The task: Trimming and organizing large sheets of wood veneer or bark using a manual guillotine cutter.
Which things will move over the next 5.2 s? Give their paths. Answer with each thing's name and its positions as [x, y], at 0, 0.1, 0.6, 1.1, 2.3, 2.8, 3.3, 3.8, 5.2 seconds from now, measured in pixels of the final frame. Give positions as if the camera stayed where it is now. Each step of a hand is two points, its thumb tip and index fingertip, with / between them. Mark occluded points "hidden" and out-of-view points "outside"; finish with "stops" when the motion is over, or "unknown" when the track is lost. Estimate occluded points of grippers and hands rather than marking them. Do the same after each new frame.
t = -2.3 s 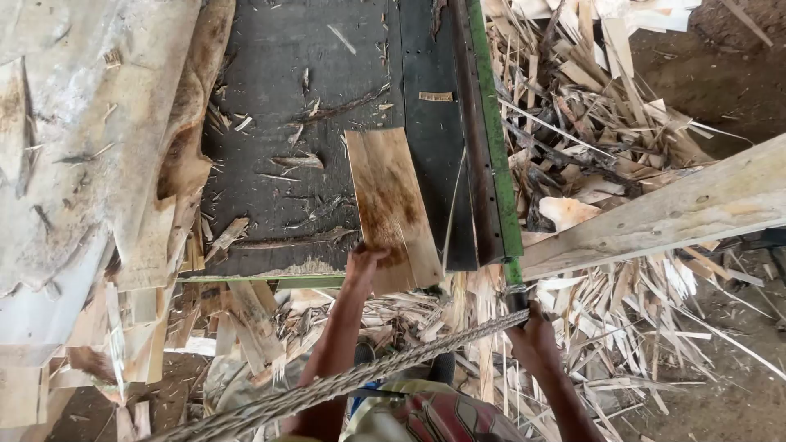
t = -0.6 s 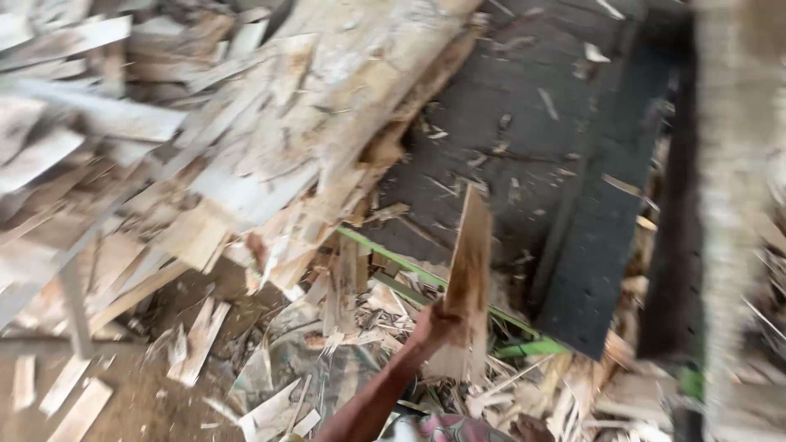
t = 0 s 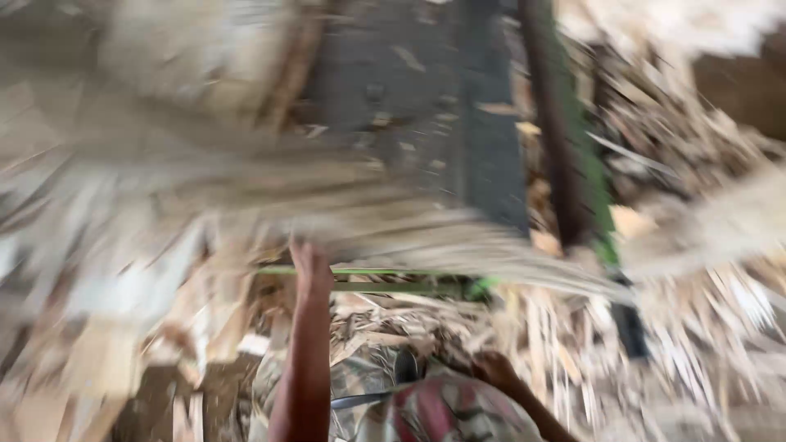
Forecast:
green guillotine blade arm with black handle: [570, 141] [570, 141] [570, 141] [570, 141] [570, 141] [570, 141] [570, 141] [555, 102] [568, 103]
long narrow orange veneer strip: [585, 256] [585, 256] [585, 256] [585, 239] [667, 35] [529, 93] [443, 201] [473, 212] [388, 235]
left hand: [308, 207]/[291, 194] [393, 223]/[376, 206] [454, 232]/[443, 219] [463, 228]/[448, 214] [449, 226]/[432, 214] [465, 166]/[467, 153] [439, 253]/[434, 238] [466, 273]/[449, 253] [291, 360]/[288, 330]
right hand: [475, 359]/[475, 364] [485, 359]/[484, 364] [543, 304]/[531, 308] [554, 251]/[557, 255] [640, 101]/[640, 92] [513, 149]/[514, 131] [605, 234]/[608, 223] [610, 280]/[591, 278] [475, 226]/[472, 209]

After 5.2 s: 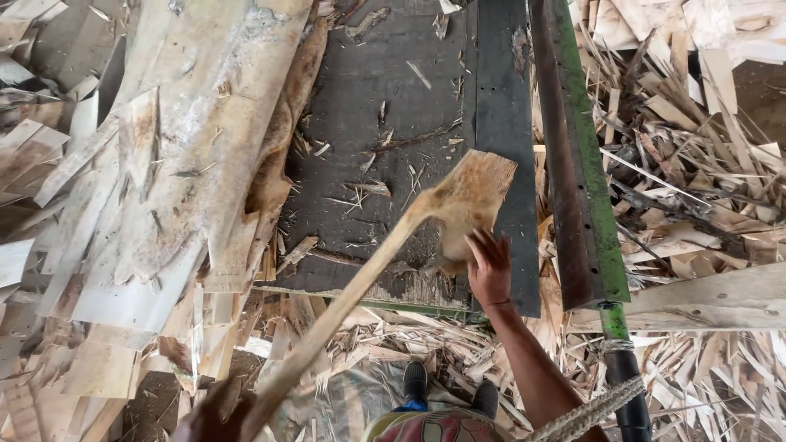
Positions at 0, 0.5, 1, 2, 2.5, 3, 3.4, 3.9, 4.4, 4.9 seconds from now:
green guillotine blade arm with black handle: [575, 160] [575, 160] [575, 160] [591, 136] [576, 148] [566, 148] [554, 161] [561, 160] [555, 174] [551, 187]
long narrow orange veneer strip: [368, 276] [280, 235] [439, 241] [497, 230] [515, 213] [513, 204] [513, 188] [513, 194] [512, 188] [515, 194]
left hand: [266, 400]/[267, 366] [335, 320]/[288, 295] [430, 285]/[429, 274] [490, 269]/[477, 241] [504, 253]/[491, 224] [505, 250]/[493, 225] [506, 245]/[494, 221] [502, 249]/[488, 218] [503, 247]/[489, 216] [506, 253]/[490, 217]
right hand: [472, 253]/[469, 236] [406, 226]/[419, 226] [500, 280]/[511, 275] [586, 371]/[601, 324] [579, 370]/[601, 323] [586, 351]/[610, 312] [553, 360]/[575, 338] [572, 349]/[587, 325] [566, 352]/[587, 329] [546, 356]/[569, 334]

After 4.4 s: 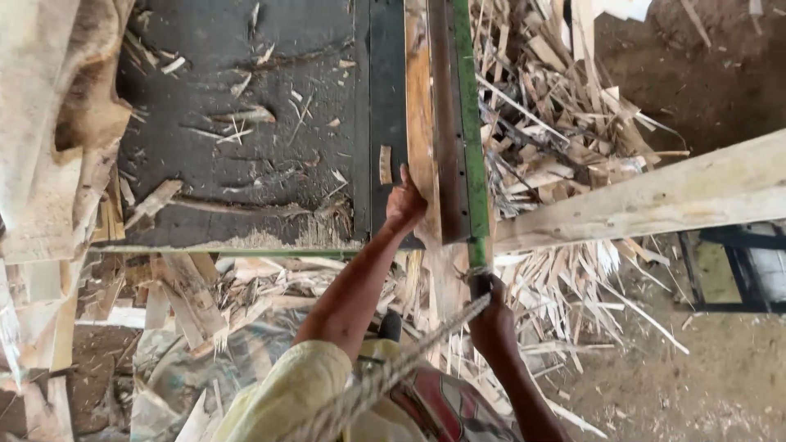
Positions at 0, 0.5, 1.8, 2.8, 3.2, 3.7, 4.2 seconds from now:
green guillotine blade arm with black handle: [462, 123] [459, 136] [511, 105] [511, 105] [511, 105] [511, 105] [500, 123]
long narrow orange veneer strip: [421, 135] [424, 142] [268, 152] [57, 241] [59, 259] [176, 229] [240, 217]
short pale veneer piece with notched tip: hidden hidden [469, 296] [374, 185] [251, 292] [329, 138] [329, 138]
left hand: [413, 200]/[398, 167] [416, 206]/[400, 168] [319, 196]/[297, 181] [99, 243]/[105, 240] [46, 268]/[44, 261] [242, 215]/[247, 225] [326, 205]/[325, 208]
right hand: [471, 305]/[491, 281] [455, 306]/[476, 283] [494, 334]/[474, 332] [386, 244]/[405, 223] [318, 277]/[322, 243] [397, 282]/[391, 266] [533, 321]/[527, 275]

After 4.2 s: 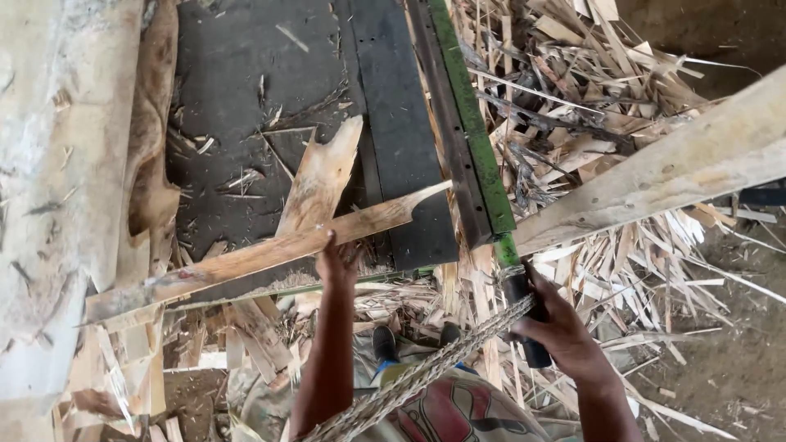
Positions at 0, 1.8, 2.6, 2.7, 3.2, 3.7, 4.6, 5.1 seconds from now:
green guillotine blade arm with black handle: [464, 129] [467, 112] stops
long narrow orange veneer strip: [258, 258] [118, 226] hidden hidden hidden hidden hidden hidden
short brown veneer piece with orange knot: hidden hidden [490, 208] [490, 208] [501, 199] [526, 169] [570, 112] [416, 166]
left hand: [332, 233]/[333, 236] [226, 250]/[221, 245] [390, 261]/[382, 245] [381, 270]/[373, 258] [357, 309]/[353, 301] [376, 294]/[372, 286] [425, 195]/[442, 183] [409, 214]/[410, 202]
right hand: [526, 311]/[518, 267] [491, 310]/[490, 285] [489, 306]/[471, 309] [467, 301]/[461, 299] [480, 255]/[477, 258] [498, 211]/[503, 214] [472, 233]/[485, 230] [535, 237]/[534, 212]

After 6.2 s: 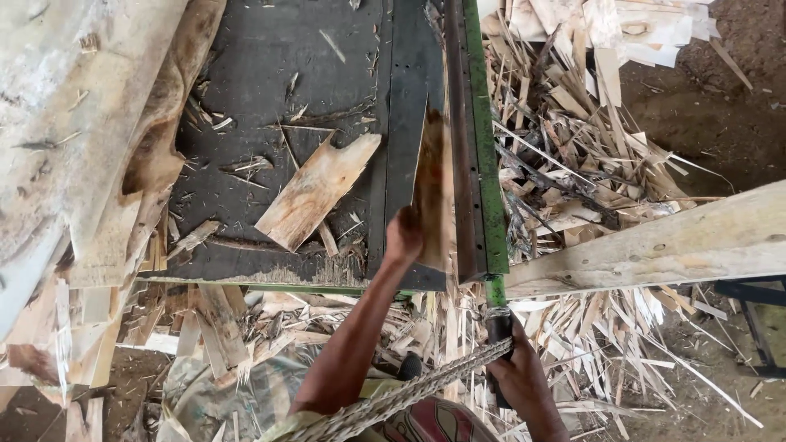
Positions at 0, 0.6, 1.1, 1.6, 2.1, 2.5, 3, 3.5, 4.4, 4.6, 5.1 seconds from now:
green guillotine blade arm with black handle: [475, 141] [478, 148] [474, 160] [475, 157] [469, 158] [467, 160] [474, 185] [476, 183] [463, 171] [461, 177] [453, 168]
short brown veneer piece with orange knot: [432, 190] [431, 193] [426, 184] [423, 180] [424, 180] [405, 203] [386, 235] [399, 271] [373, 257] [368, 259] [365, 202]
left hand: [414, 218]/[419, 212] [424, 232]/[414, 210] [418, 229]/[416, 198] [418, 225]/[411, 193] [427, 228]/[398, 201] [403, 243]/[400, 241] [375, 285]/[371, 274] [380, 305]/[372, 285] [309, 291]/[297, 288] [315, 291]/[314, 291] [299, 194]/[298, 186]
right hand: [491, 357]/[499, 317] [479, 342]/[499, 306] [474, 341]/[495, 308] [489, 334]/[506, 301] [469, 339]/[487, 318] [470, 347]/[489, 323] [492, 373]/[472, 334] [424, 319]/[419, 316] [495, 378]/[495, 327] [466, 375]/[497, 330] [479, 353]/[489, 321]

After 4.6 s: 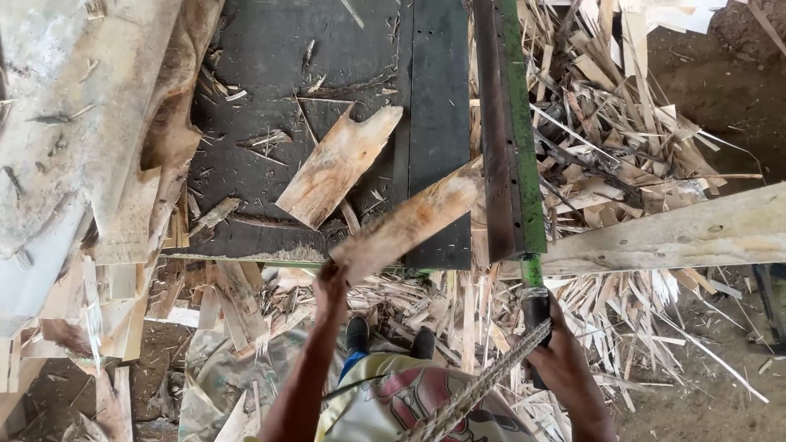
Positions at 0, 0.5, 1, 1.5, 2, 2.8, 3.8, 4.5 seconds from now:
green guillotine blade arm with black handle: [508, 135] [496, 128] [501, 120] [508, 110] [534, 83] [534, 83] [541, 111] [548, 103]
short pale veneer piece with notched tip: [336, 166] [336, 166] [336, 166] [336, 166] [336, 166] [336, 166] [400, 189] [447, 170]
short brown veneer piece with orange knot: [411, 221] [400, 170] [404, 175] [392, 177] [437, 254] hidden hidden hidden
left hand: [345, 260]/[343, 261] [326, 164]/[324, 155] [328, 172]/[324, 167] [335, 204]/[322, 201] [388, 295]/[388, 294] [324, 225]/[293, 209] [379, 243]/[369, 229] [427, 217]/[426, 203]
right hand: [509, 332]/[537, 289] [513, 315]/[523, 284] [517, 308]/[529, 288] [513, 318]/[518, 304] [473, 322]/[469, 315] [445, 315]/[443, 312] [538, 306]/[531, 298] [534, 304]/[535, 288]

